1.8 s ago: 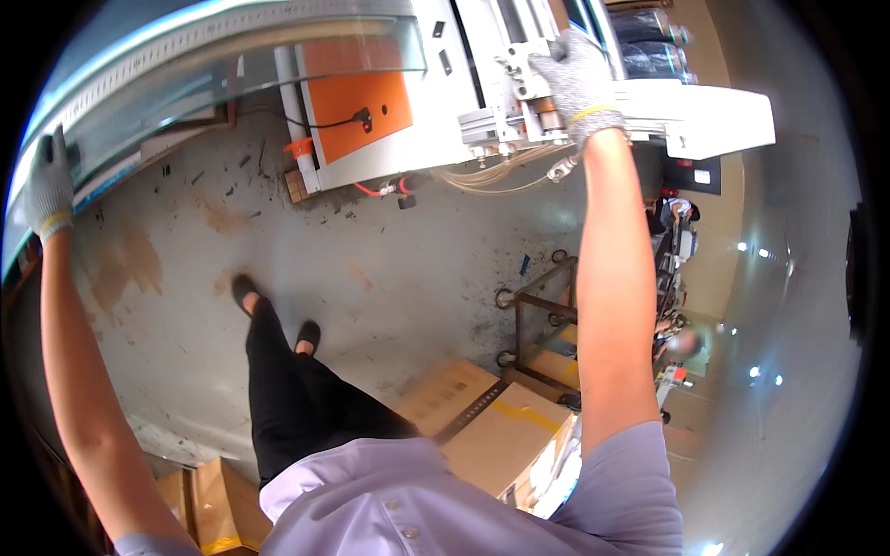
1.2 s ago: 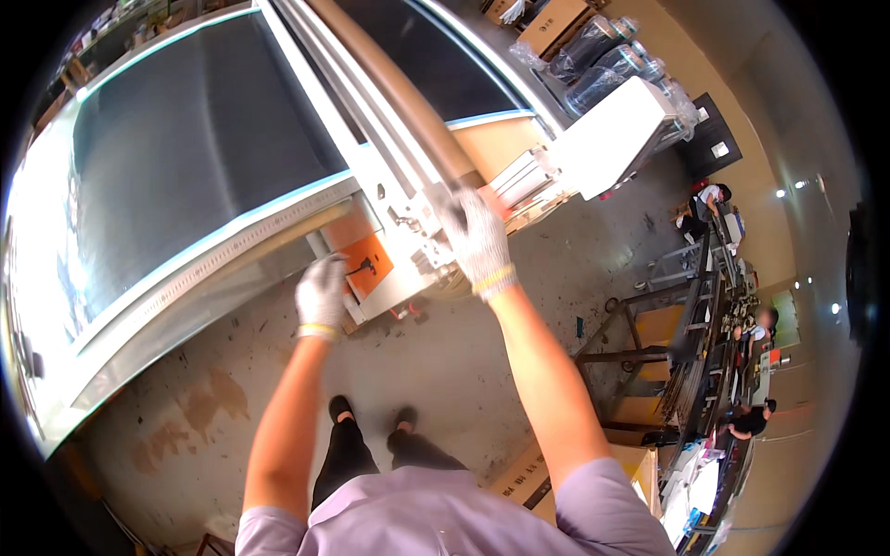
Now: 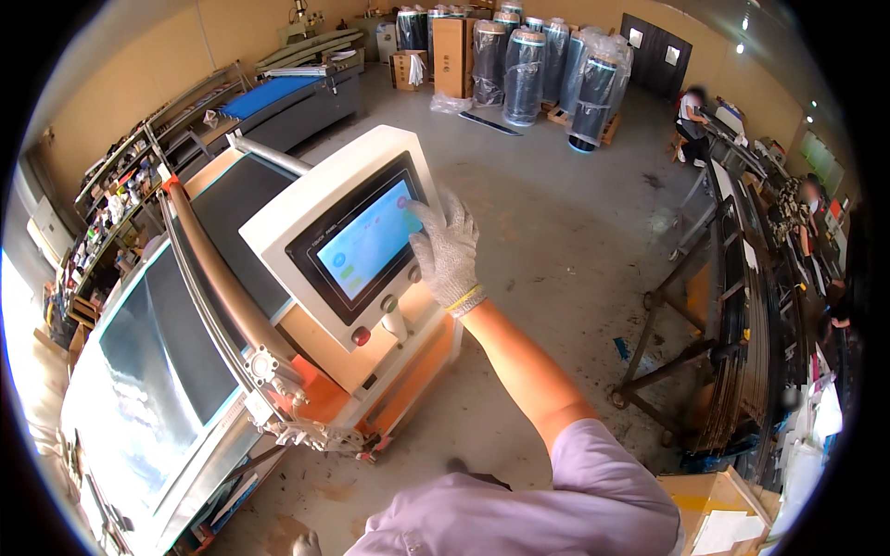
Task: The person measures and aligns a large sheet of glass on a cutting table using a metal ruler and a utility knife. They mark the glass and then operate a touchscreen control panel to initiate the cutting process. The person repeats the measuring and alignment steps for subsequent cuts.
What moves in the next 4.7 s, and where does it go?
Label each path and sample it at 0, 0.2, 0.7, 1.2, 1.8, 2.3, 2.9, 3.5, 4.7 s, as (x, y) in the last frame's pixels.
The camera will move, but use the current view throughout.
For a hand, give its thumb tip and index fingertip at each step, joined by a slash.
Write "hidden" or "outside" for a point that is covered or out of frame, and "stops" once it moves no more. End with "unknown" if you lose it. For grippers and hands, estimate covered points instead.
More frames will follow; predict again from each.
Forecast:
left hand: (313, 527)/(310, 530) (327, 539)/(324, 542) outside outside (225, 529)/(222, 529) (183, 496)/(168, 487) (183, 493)/(175, 486) (189, 500)/(175, 491) (181, 500)/(170, 492)
right hand: (416, 236)/(414, 205) (416, 238)/(414, 207) (432, 336)/(439, 334) (347, 472)/(358, 475) (255, 437)/(261, 435) (246, 418)/(248, 399) (248, 430)/(252, 410) (248, 424)/(253, 407) (244, 421)/(249, 406)

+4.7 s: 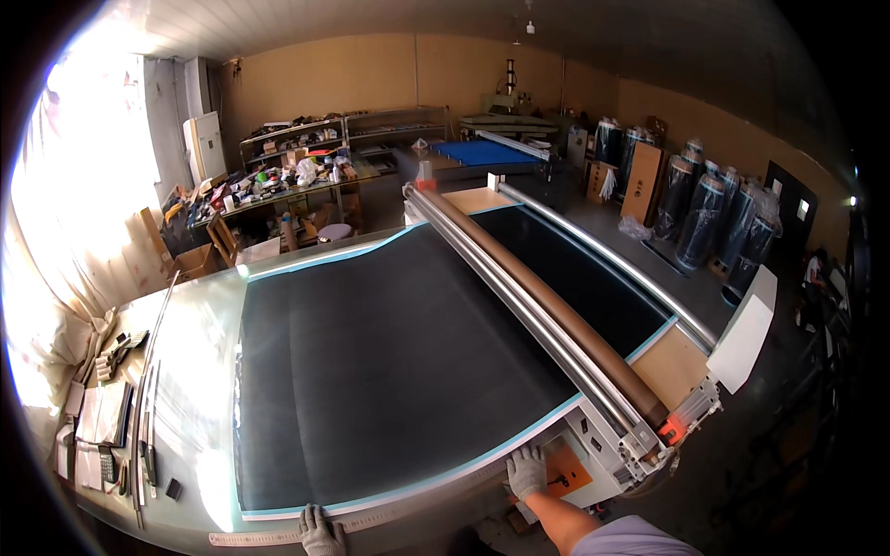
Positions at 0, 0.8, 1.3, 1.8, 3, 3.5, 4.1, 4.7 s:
right hand: (509, 459)/(517, 445) (509, 460)/(516, 444) (508, 460)/(516, 444) (508, 459)/(515, 444) (508, 460)/(517, 446) (509, 460)/(516, 446) (506, 463)/(515, 448) (535, 429)/(527, 433)

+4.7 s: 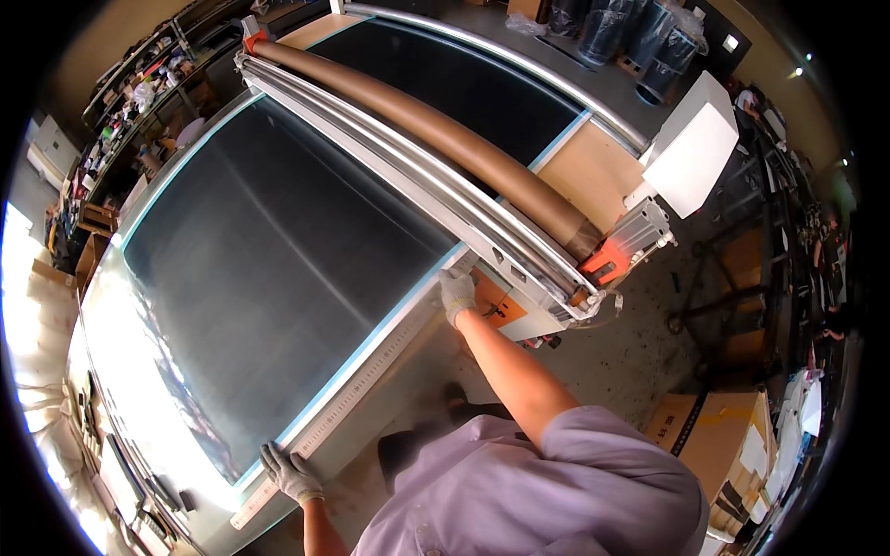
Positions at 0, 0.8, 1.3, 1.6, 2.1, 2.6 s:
right hand: (440, 268)/(434, 275) (427, 269)/(440, 261) (427, 295)/(436, 269) (429, 293)/(435, 270) stops

